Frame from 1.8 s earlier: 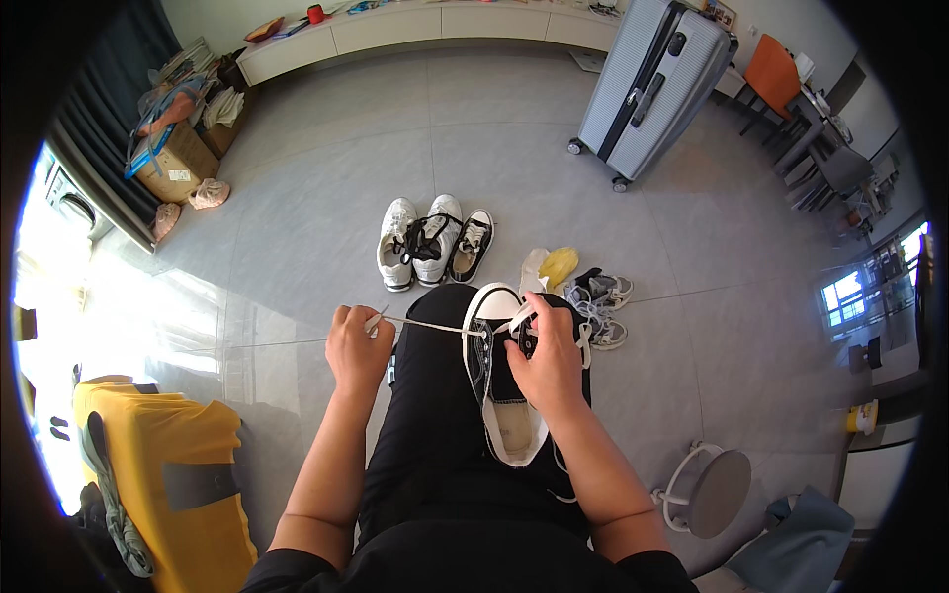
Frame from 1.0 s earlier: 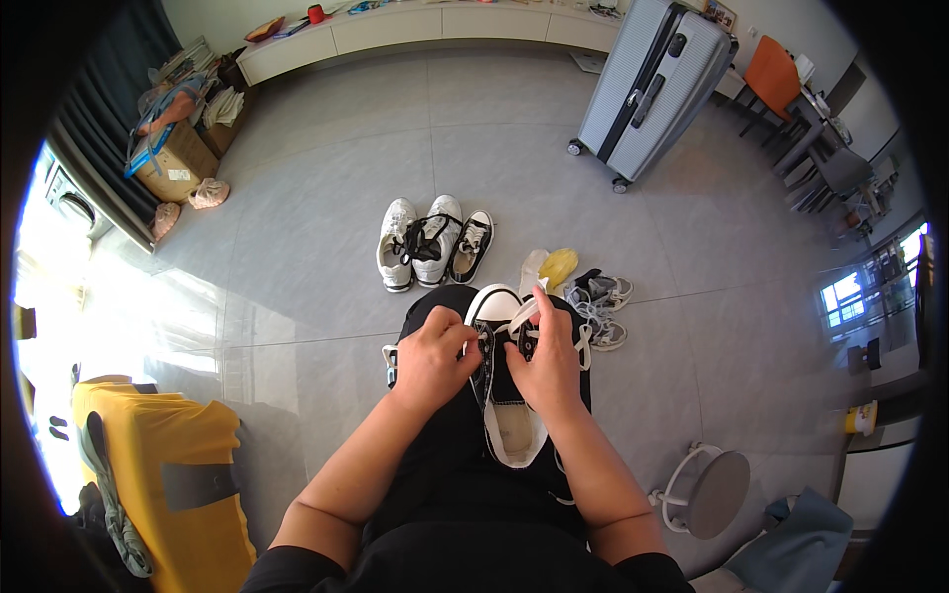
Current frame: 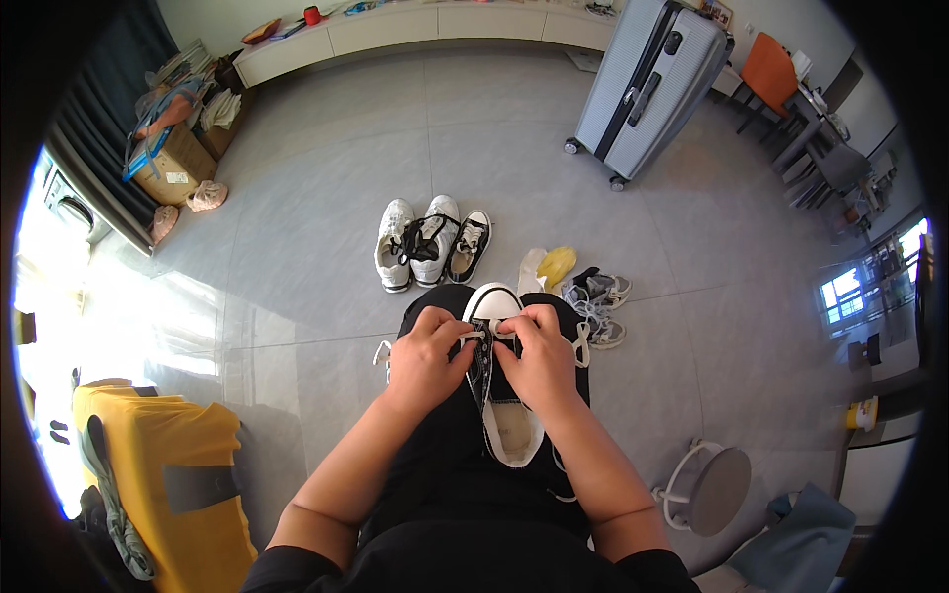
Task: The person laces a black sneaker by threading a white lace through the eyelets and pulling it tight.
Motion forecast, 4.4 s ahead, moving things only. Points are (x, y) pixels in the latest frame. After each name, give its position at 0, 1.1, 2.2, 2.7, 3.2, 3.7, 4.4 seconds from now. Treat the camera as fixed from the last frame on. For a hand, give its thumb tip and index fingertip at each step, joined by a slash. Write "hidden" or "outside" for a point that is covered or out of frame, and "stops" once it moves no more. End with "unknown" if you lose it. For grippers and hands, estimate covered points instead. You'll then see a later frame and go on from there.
left hand: (471, 342)/(466, 331) (476, 339)/(470, 331) (432, 339)/(435, 336) (475, 334)/(464, 328) (470, 339)/(461, 340) (466, 335)/(462, 335) (478, 338)/(467, 339)
right hand: (500, 346)/(508, 331) (499, 338)/(503, 329) (516, 342)/(511, 315) (537, 336)/(538, 317) (542, 328)/(546, 327) (545, 331)/(543, 319) (544, 327)/(540, 334)

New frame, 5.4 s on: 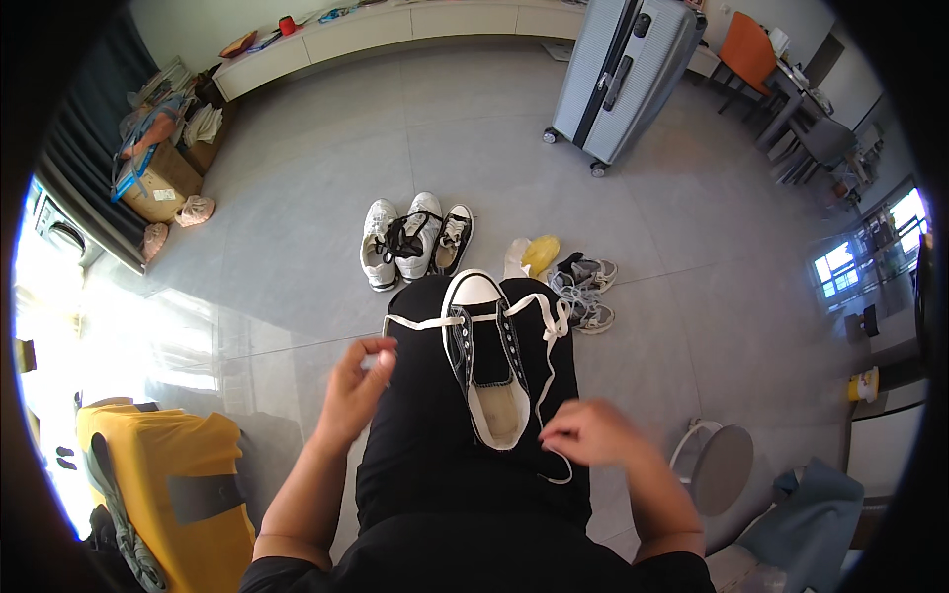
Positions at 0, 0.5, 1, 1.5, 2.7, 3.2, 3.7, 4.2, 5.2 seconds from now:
white shoelace: (483, 317) (486, 317) (488, 327) (496, 345) (551, 56) (516, 45) (508, 244) (488, 322) (483, 320)
left hand: (397, 360)/(396, 351) (451, 381)/(446, 363) (445, 335)/(430, 324) (403, 294)/(396, 285) unknown
right hand: (546, 442)/(548, 437) (553, 335)/(567, 325) (593, 309)/(587, 335) (649, 270)/(656, 308) unknown

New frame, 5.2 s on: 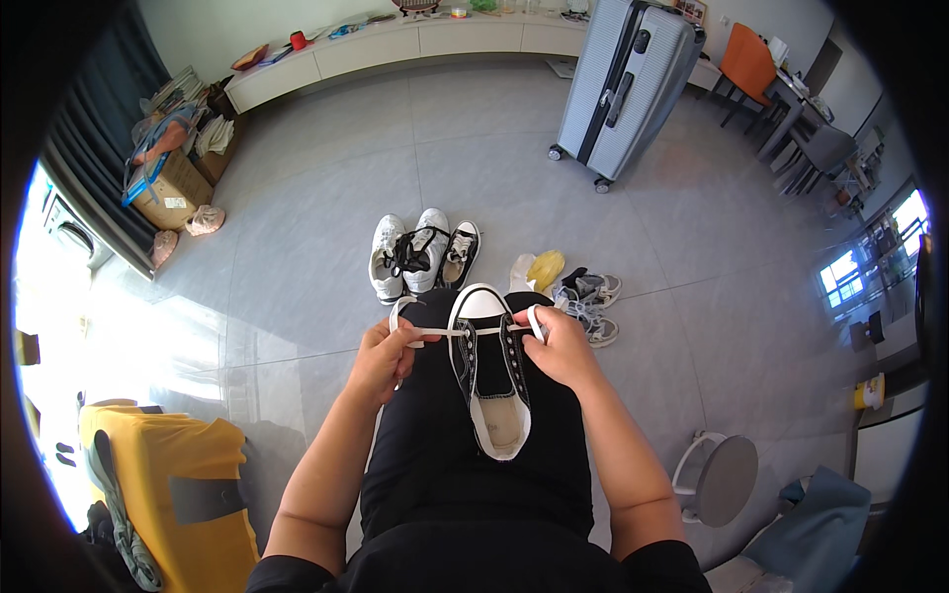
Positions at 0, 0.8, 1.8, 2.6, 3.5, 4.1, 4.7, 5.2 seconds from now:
white shoelace: (486, 331) (552, 136) (594, 223) (486, 331) (482, 325) (474, 324) (481, 332) (483, 332)
right hand: (527, 336)/(521, 317) outside unknown

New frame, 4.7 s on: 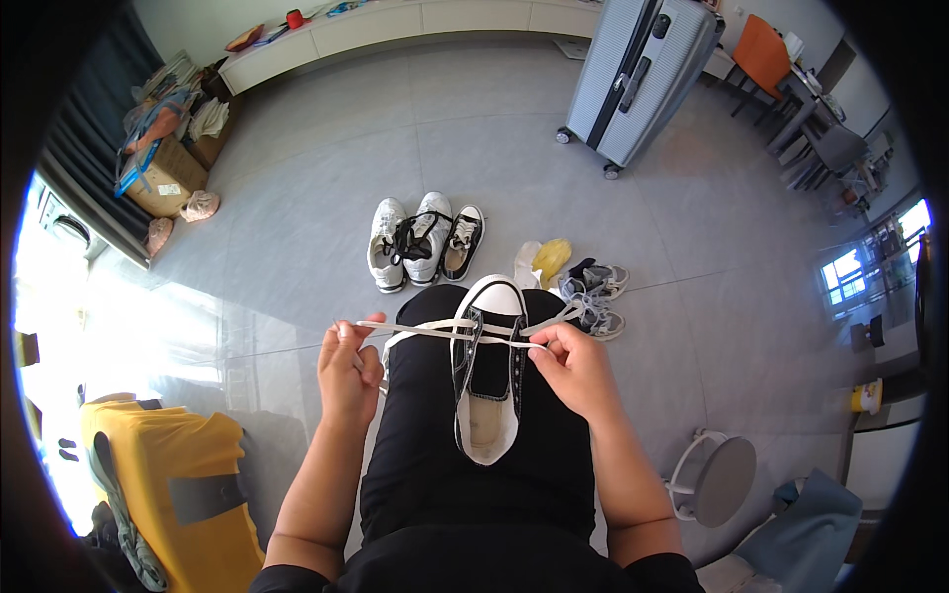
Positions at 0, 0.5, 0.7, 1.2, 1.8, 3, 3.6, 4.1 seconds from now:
left hand: (343, 322)/(356, 328) (378, 364)/(374, 359) (451, 354)/(451, 343) (386, 357)/(383, 356) (426, 360)/(422, 351) (429, 354)/(424, 353) (404, 355)/(397, 354) (437, 315)/(432, 305)
right hand: (534, 353)/(537, 342) (531, 348)/(534, 341) (526, 346)/(529, 344) (532, 352)/(531, 341) (545, 348)/(553, 317) (503, 313)/(515, 324) (534, 312)/(534, 318) (512, 338)/(514, 338)

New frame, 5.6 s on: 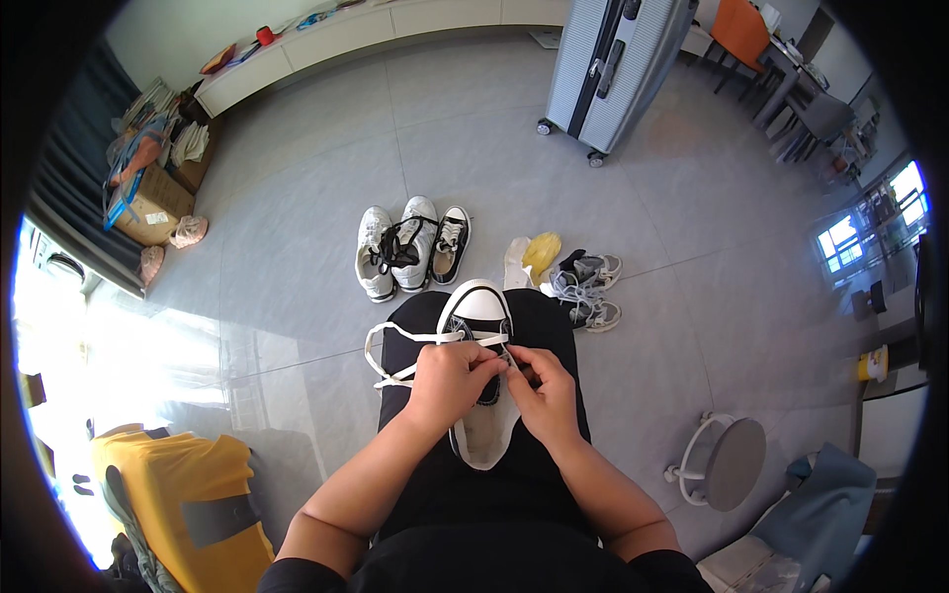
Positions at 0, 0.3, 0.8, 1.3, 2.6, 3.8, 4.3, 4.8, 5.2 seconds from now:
white shoelace: (452, 338) (453, 337) (445, 338) (447, 337) (490, 341) (490, 343) (493, 343) (488, 342) (478, 342)
left hand: (498, 364)/(491, 357) (498, 363)/(491, 359) (499, 355)/(491, 357) (489, 354)/(489, 353) (421, 339)/(414, 327) (455, 344)/(450, 335) (462, 347)/(454, 343) (462, 372)/(451, 364) (473, 387)/(458, 370)
right hand: (510, 369)/(510, 347) (510, 368)/(508, 348) (511, 368)/(511, 348) (514, 349)/(509, 343) (686, 356)/(672, 344) (585, 343)/(588, 337) (617, 346)/(620, 339) (583, 353)/(591, 309) (505, 352)/(491, 337)

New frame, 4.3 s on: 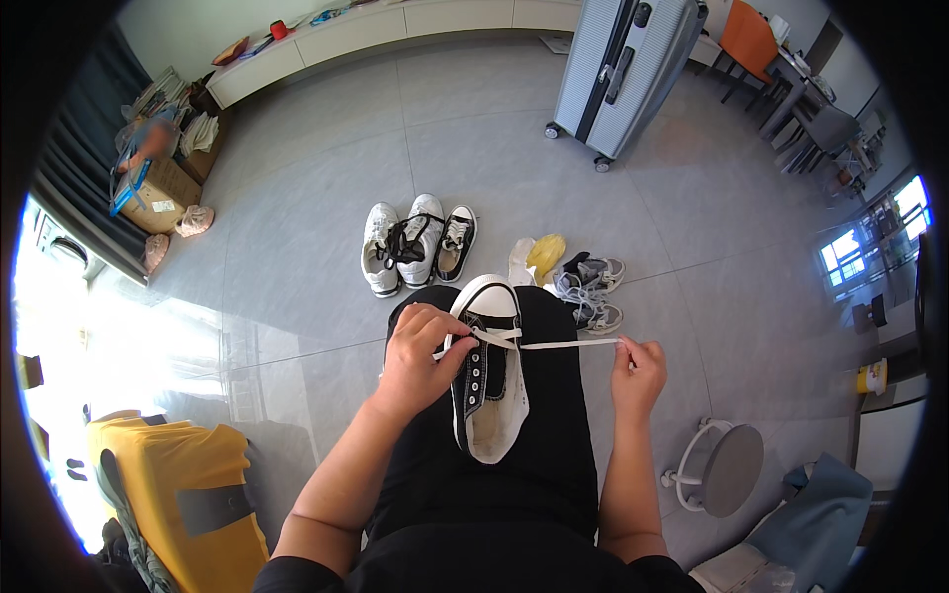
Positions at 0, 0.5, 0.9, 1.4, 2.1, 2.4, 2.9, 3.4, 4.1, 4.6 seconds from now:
white shoelace: (498, 338) (493, 335) (484, 334) (484, 334) (477, 336) (477, 337) (482, 344) (481, 345) (487, 341) (479, 345)
left hand: (468, 340)/(460, 335) (467, 364)/(457, 356) (477, 380)/(463, 363) (457, 374)/(455, 356) (457, 361)/(451, 348) (452, 356)/(450, 354) (353, 334)/(367, 335) (275, 336)/(280, 341) (455, 362)/(454, 355) (380, 375)/(376, 373)
right hand: (620, 347)/(623, 339) (587, 349)/(596, 306) (511, 345)/(497, 330) (490, 362)/(478, 345) (477, 354)/(486, 342) (480, 355)/(486, 342) (542, 333)/(542, 322) (542, 343)/(540, 324) (541, 339)/(539, 325) (524, 345)/(524, 328)

